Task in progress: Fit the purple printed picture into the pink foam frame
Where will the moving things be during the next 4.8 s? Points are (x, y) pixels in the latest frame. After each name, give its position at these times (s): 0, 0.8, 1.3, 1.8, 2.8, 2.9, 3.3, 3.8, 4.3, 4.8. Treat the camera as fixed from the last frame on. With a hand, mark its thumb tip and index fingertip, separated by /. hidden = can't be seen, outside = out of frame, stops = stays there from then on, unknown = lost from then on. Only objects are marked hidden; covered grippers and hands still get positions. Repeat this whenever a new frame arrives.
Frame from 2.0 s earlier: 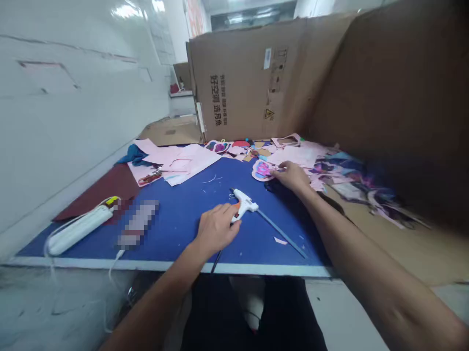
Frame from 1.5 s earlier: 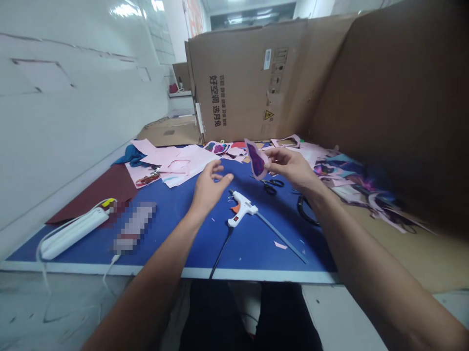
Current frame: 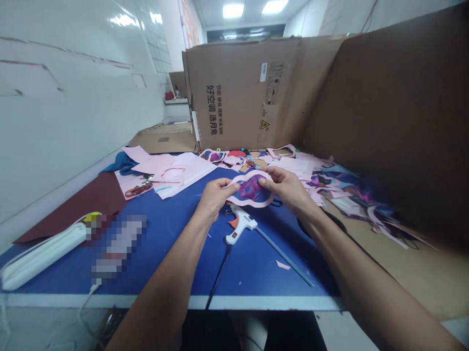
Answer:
pink foam frame with purple printed picture: (251, 189) (247, 193) (245, 189) (237, 183) (245, 181) (246, 181) (252, 177) (251, 176) (248, 180) (247, 184)
left hand: (245, 183)/(238, 188) (248, 183)/(240, 193) (241, 181)/(235, 193) (235, 176)/(229, 186) (243, 178)/(236, 190) (244, 178)/(236, 189) (239, 172)/(239, 187) (246, 178)/(241, 192) stops
right hand: (257, 180)/(255, 170) (256, 180)/(254, 169) (259, 178)/(259, 171) (271, 171)/(274, 167) (251, 186)/(255, 190) (251, 185)/(258, 190) (255, 182)/(260, 187) (254, 181)/(260, 188) (251, 183)/(255, 188) (250, 186)/(253, 189)

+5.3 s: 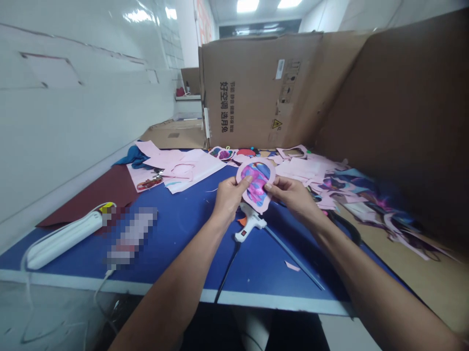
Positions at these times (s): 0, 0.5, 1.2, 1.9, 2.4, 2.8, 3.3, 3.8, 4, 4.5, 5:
left hand: (256, 175)/(251, 184) (252, 174)/(249, 185) (248, 172)/(243, 181) (250, 174)/(243, 177) (261, 183)/(254, 185) (261, 183)/(257, 183) (256, 180)/(250, 186) (255, 179)/(248, 187) (260, 182)/(250, 192) (257, 181)/(247, 192) (255, 179)/(245, 190)
right hand: (263, 185)/(270, 192) (264, 183)/(269, 190) (268, 180)/(273, 188) (275, 176)/(276, 182) (283, 170)/(285, 178) (273, 179)/(278, 185) (267, 184)/(272, 191) (267, 184)/(272, 191) (272, 179)/(275, 187) stops

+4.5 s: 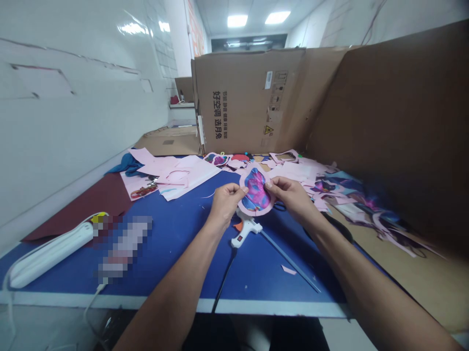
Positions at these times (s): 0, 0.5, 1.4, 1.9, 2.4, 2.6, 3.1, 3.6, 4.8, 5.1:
left hand: (251, 186)/(242, 198) (248, 185)/(240, 195) (252, 187)/(246, 195) (246, 178)/(244, 192) (250, 185)/(244, 194) (247, 184)/(243, 192) (245, 183)/(242, 191) (244, 181)/(240, 190) (250, 185)/(243, 194) (251, 187)/(244, 195)

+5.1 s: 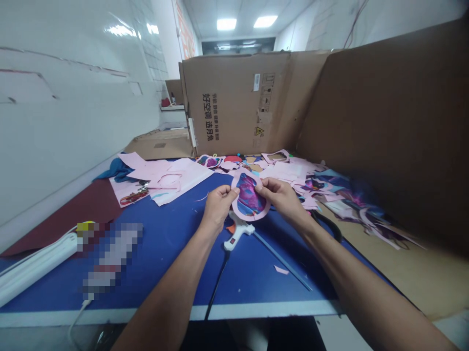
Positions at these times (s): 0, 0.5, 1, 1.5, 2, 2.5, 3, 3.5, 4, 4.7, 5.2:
pink foam frame with purple printed picture: (250, 195) (246, 193) (242, 188) (248, 192) (251, 195) (249, 207) (251, 210) (249, 206) (245, 197) (244, 193) (254, 190)
left hand: (242, 189)/(236, 197) (241, 188)/(237, 196) (236, 184)/(232, 193) (242, 186)/(237, 196) (244, 187)/(236, 198) (244, 190)/(240, 190) (242, 188)/(236, 198) (235, 182)/(235, 193) (229, 180)/(228, 188) (236, 187)/(231, 193) (245, 195)/(241, 199)
right hand: (254, 186)/(257, 192) (253, 186)/(256, 193) (253, 186)/(259, 193) (254, 185)/(259, 191) (254, 186)/(258, 192) (247, 197)/(254, 201) (247, 197)/(252, 201) (249, 191)/(254, 197) (254, 187)/(259, 193) (257, 184)/(258, 189) (261, 181)/(265, 188)

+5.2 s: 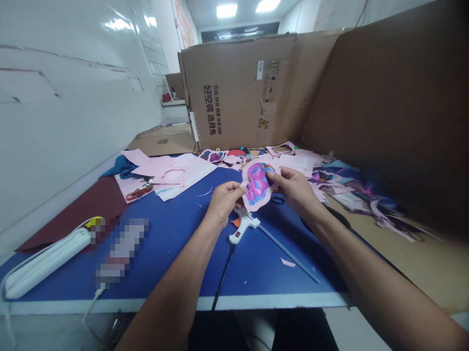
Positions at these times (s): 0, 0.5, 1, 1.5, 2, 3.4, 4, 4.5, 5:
pink foam frame with purple printed picture: (258, 183) (253, 183) (258, 183) (249, 177) (251, 176) (243, 170) (249, 168) (256, 174) (259, 176)
left hand: (249, 188)/(245, 192) (249, 183)/(239, 193) (252, 184)/(245, 196) (243, 180)/(239, 190) (243, 182)/(241, 190) (243, 181)/(243, 186) (244, 179)/(242, 184) (246, 181)/(244, 185) (253, 187)/(249, 193)
right hand: (266, 173)/(269, 180) (258, 180)/(262, 187) (261, 176)/(266, 183) (257, 181)/(262, 187) (263, 175)/(267, 181) (260, 178)/(264, 185) (260, 177)/(263, 183) (257, 180)/(263, 186) (265, 173)/(268, 180)

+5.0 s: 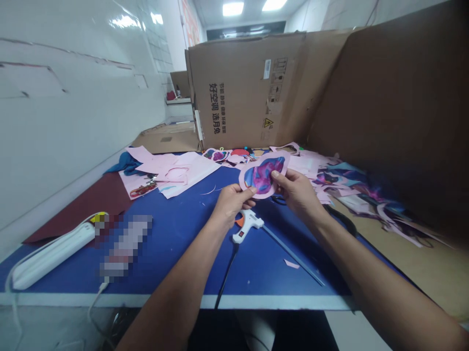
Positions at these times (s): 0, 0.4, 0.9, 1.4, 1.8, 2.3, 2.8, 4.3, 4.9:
pink foam frame with purple printed picture: (264, 175) (265, 177) (257, 192) (249, 185) (244, 196) (255, 194) (247, 183) (249, 177) (250, 176)
left hand: (258, 186)/(253, 193) (265, 193)/(261, 201) (257, 184)/(247, 192) (243, 176)/(237, 187) (244, 176)/(237, 180) (243, 178)/(237, 182) (234, 170)/(231, 178) (246, 180)/(243, 189) (244, 179)/(241, 189)
right hand: (270, 173)/(272, 180) (272, 171)/(278, 183) (260, 184)/(268, 193) (259, 183)/(264, 192) (255, 196)/(264, 200) (264, 180)/(268, 185) (262, 181)/(268, 192) (260, 183)/(267, 188) (262, 181)/(268, 187)

